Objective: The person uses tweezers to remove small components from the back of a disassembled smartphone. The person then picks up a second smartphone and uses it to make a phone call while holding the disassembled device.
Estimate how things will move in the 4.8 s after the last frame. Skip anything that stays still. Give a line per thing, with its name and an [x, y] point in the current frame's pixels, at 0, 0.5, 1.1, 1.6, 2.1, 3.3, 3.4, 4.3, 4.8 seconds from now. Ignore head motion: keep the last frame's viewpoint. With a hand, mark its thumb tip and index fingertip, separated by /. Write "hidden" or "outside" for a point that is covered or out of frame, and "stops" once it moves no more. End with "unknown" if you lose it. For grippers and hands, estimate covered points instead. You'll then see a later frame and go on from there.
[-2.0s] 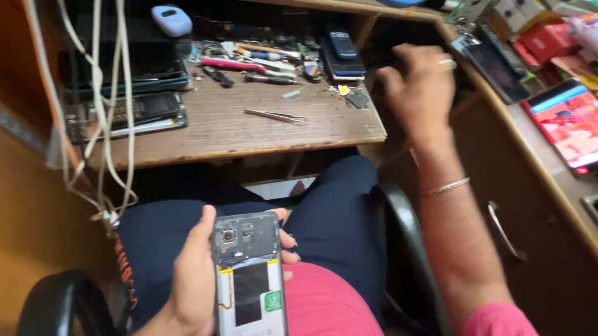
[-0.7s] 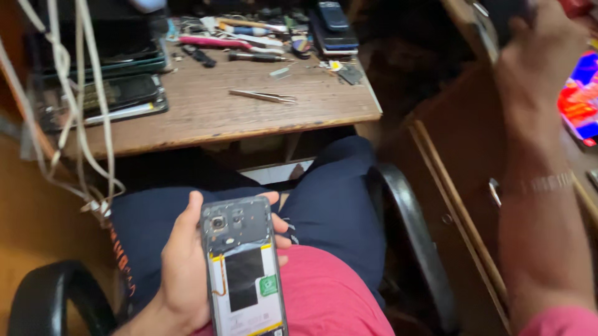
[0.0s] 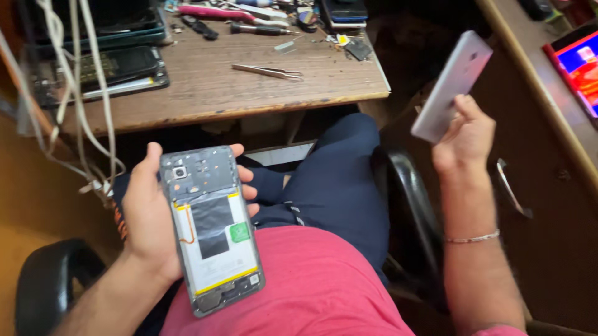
disassembled smartphone with exposed battery: [212, 230] [220, 221] [205, 222] [200, 221] [202, 219] [207, 215] stops
working smartphone with silver back: [452, 88] [420, 116] [307, 206] [282, 218] [280, 225] [286, 217] stops
left hand: [153, 143]/[238, 151] [166, 133]/[245, 144] [144, 137]/[232, 146] [135, 137]/[225, 150] [151, 138]/[235, 153] stops
right hand: [462, 96]/[448, 89] [458, 100]/[387, 107] [336, 179]/[284, 204] [314, 179]/[250, 197] [287, 241]/[258, 217] [291, 256]/[284, 194] [290, 257]/[284, 193] [296, 252]/[285, 193] [286, 277]/[281, 195]

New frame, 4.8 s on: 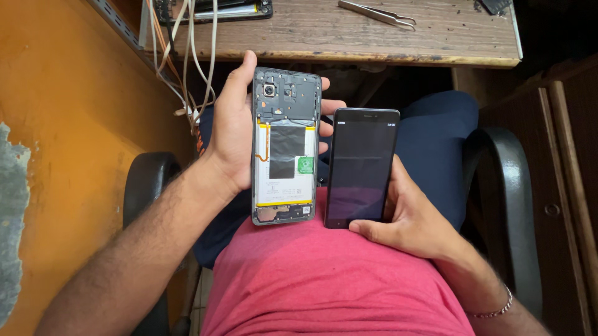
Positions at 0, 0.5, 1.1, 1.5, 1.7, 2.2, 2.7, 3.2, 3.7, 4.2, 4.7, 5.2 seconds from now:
right hand: [352, 226]/[360, 144] [353, 220]/[361, 149] [374, 205]/[365, 141] [381, 184]/[364, 144] [390, 169]/[364, 146] [397, 155]/[362, 144] [396, 154]/[360, 146] [391, 162]/[361, 147] [391, 150]/[359, 150] [397, 158]/[358, 148] [391, 161]/[359, 145] [388, 166]/[358, 148]

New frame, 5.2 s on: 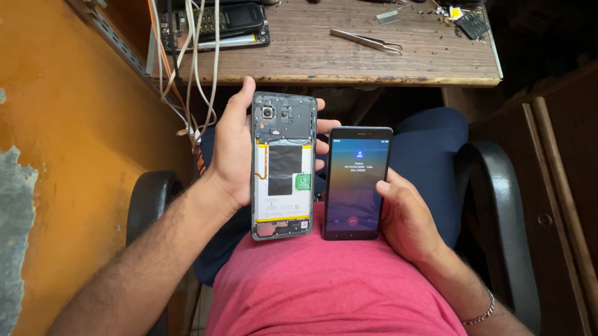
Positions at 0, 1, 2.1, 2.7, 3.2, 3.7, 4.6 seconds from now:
disassembled smartphone with exposed battery: [283, 165] [283, 163] [303, 136] [341, 54] [304, 57] [335, 43] [350, 44]
working smartphone with silver back: [357, 183] [356, 183] [400, 149] [408, 142] [409, 138] [415, 131] [425, 129]
left hand: [245, 76]/[322, 104] [246, 76]/[320, 103] [276, 42]/[331, 71] outside/[365, 9] outside/[303, 3] [283, 11]/outside [342, 61]/outside
right hand: [382, 181]/[354, 163] [352, 232]/[355, 156] [416, 158]/[395, 127] [413, 167]/[407, 119] [397, 179]/[405, 117] [392, 181]/[408, 115] [436, 151]/[422, 105]

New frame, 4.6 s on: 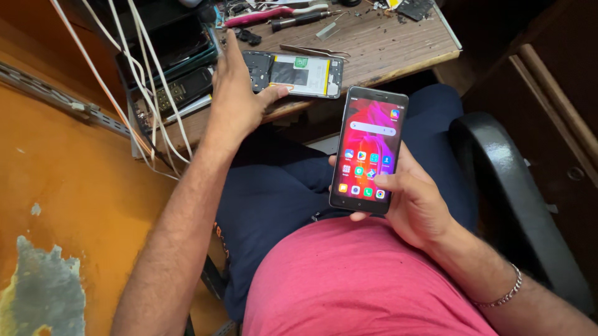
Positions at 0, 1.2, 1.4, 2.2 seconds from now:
working smartphone with silver back: [368, 151] [327, 205] [321, 207] [308, 206]
left hand: [286, 93]/[225, 33] [284, 198]/[318, 191] [294, 207]/[315, 196] [272, 196]/[312, 181]
right hand: [378, 176]/[364, 123] [346, 207]/[325, 182] [352, 191]/[328, 183] [509, 107]/[500, 113]

